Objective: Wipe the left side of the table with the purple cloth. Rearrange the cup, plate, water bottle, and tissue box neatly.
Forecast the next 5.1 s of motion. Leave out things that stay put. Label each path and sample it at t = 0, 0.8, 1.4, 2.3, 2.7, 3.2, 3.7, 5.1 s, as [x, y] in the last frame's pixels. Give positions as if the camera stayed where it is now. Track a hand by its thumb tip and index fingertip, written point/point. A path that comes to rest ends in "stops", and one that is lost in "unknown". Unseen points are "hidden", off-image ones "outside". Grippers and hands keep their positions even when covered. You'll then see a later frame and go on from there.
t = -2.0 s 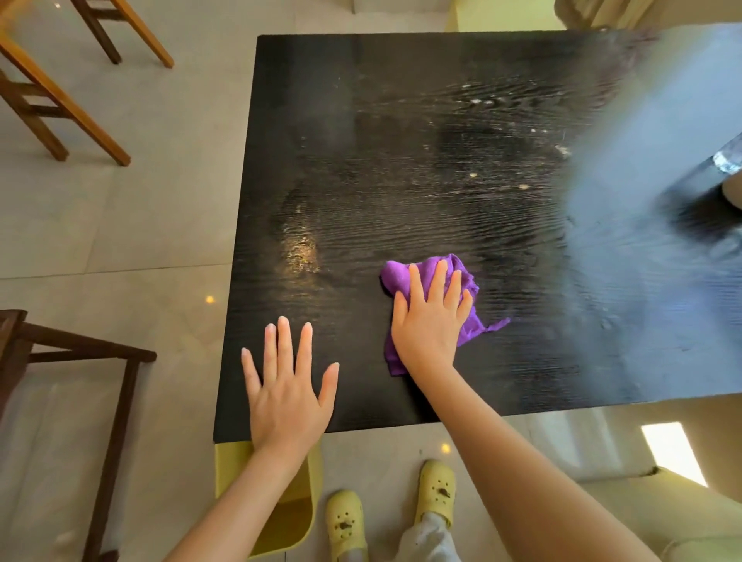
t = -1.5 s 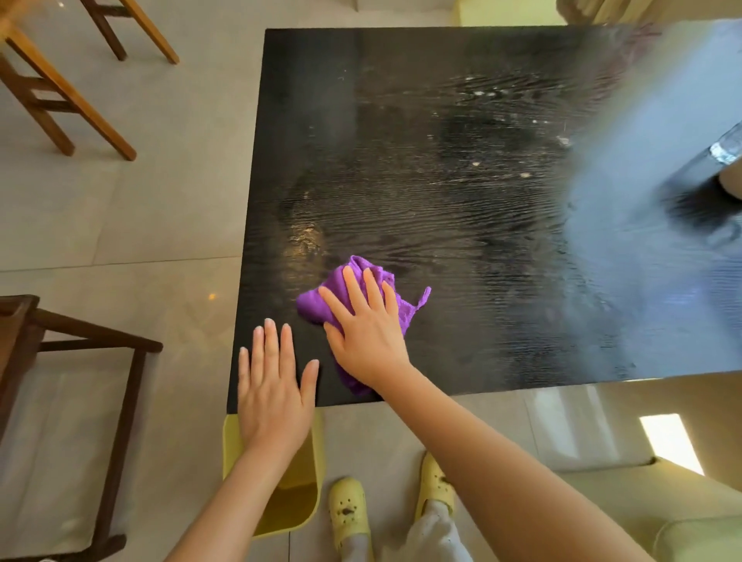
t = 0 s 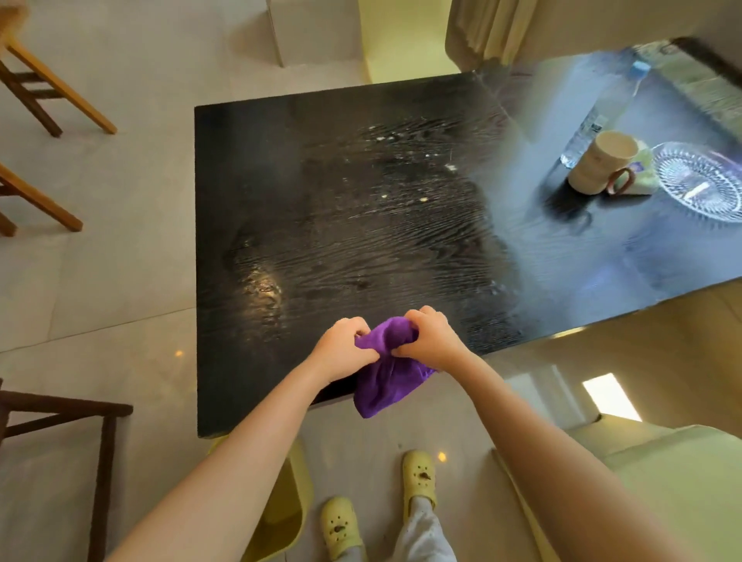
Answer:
purple cloth: [391, 364] [710, 175] outside [682, 263] [660, 265] [650, 253] stops
cream mug with orange handle: [603, 163] [603, 163] [603, 163] [603, 163] [603, 163] [595, 161] [598, 162] [356, 210]
clear glass plate: [700, 182] [700, 182] [700, 182] [700, 182] [700, 182] [705, 182] [704, 181] [440, 180]
left hand: [379, 352]/[369, 346] [731, 129]/[733, 109] outside [655, 241]/[653, 238] [630, 235]/[618, 233] [621, 174]/[583, 176] [601, 171]/[582, 163] [355, 232]/[334, 221]
right hand: [392, 351]/[401, 331] outside outside [712, 231]/[701, 230] [683, 225]/[673, 224] [700, 199]/[688, 213] [709, 205]/[697, 212] [484, 207]/[482, 204]

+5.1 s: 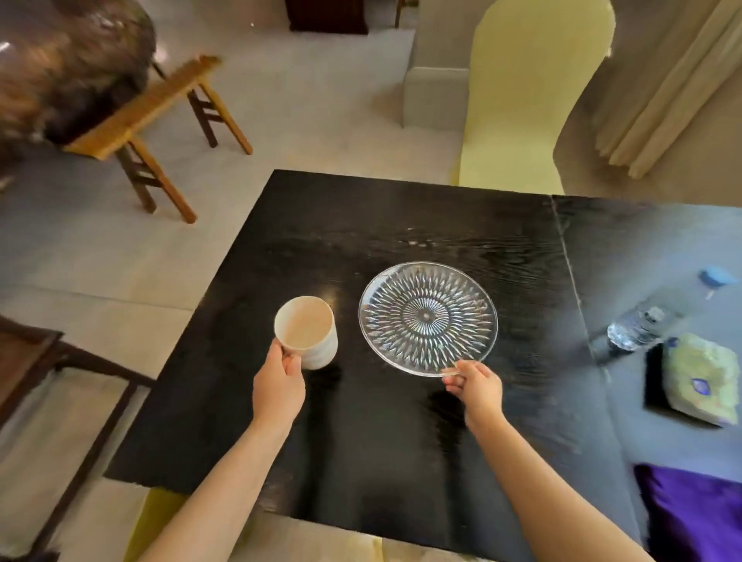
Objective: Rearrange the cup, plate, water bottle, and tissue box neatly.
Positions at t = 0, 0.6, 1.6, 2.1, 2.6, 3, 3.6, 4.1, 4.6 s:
cream mug with orange handle: [307, 331] [280, 326] [276, 283] [271, 264] [272, 253] stops
left hand: [293, 355]/[286, 333] [262, 344]/[256, 320] [247, 288]/[252, 268] [242, 264]/[239, 251] [236, 260]/[232, 245] [254, 280]/[249, 278] [470, 256]/[456, 246] [641, 298]/[621, 275] [705, 320]/[684, 267]
right hand: [461, 367]/[454, 366] [439, 372]/[434, 378] [266, 303]/[268, 262] [253, 275]/[276, 250] [256, 272]/[290, 241] [314, 276]/[328, 265] [532, 269]/[525, 264] outside/[727, 286] [728, 368]/[736, 366]

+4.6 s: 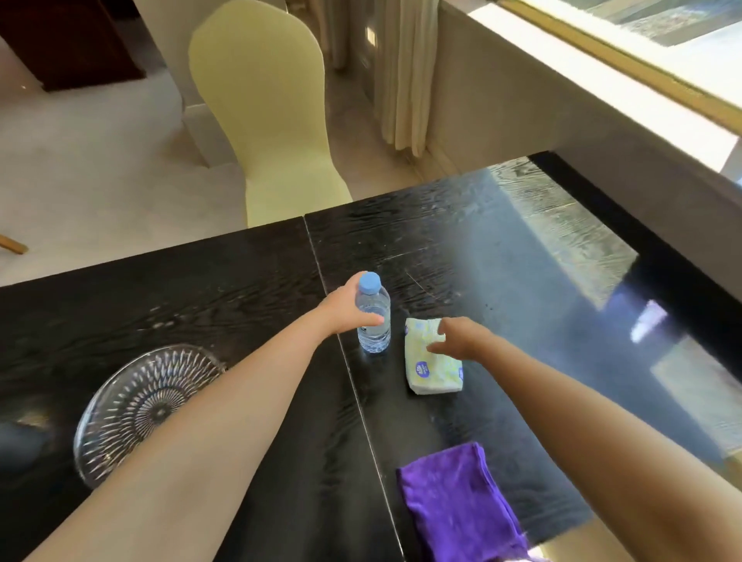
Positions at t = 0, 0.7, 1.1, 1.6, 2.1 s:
water bottle with blue cap: [372, 313] [355, 318] [287, 325] [54, 440] outside
green soft tissue pack: [432, 356] [432, 353] [365, 327] [176, 373] [41, 441]
left hand: [384, 319]/[367, 271] [368, 317]/[351, 284] [291, 327]/[270, 293] [15, 456]/outside outside
right hand: [427, 348]/[443, 337] [430, 362]/[438, 358] [364, 339]/[374, 329] [167, 397]/[176, 385] [22, 465]/[22, 462]

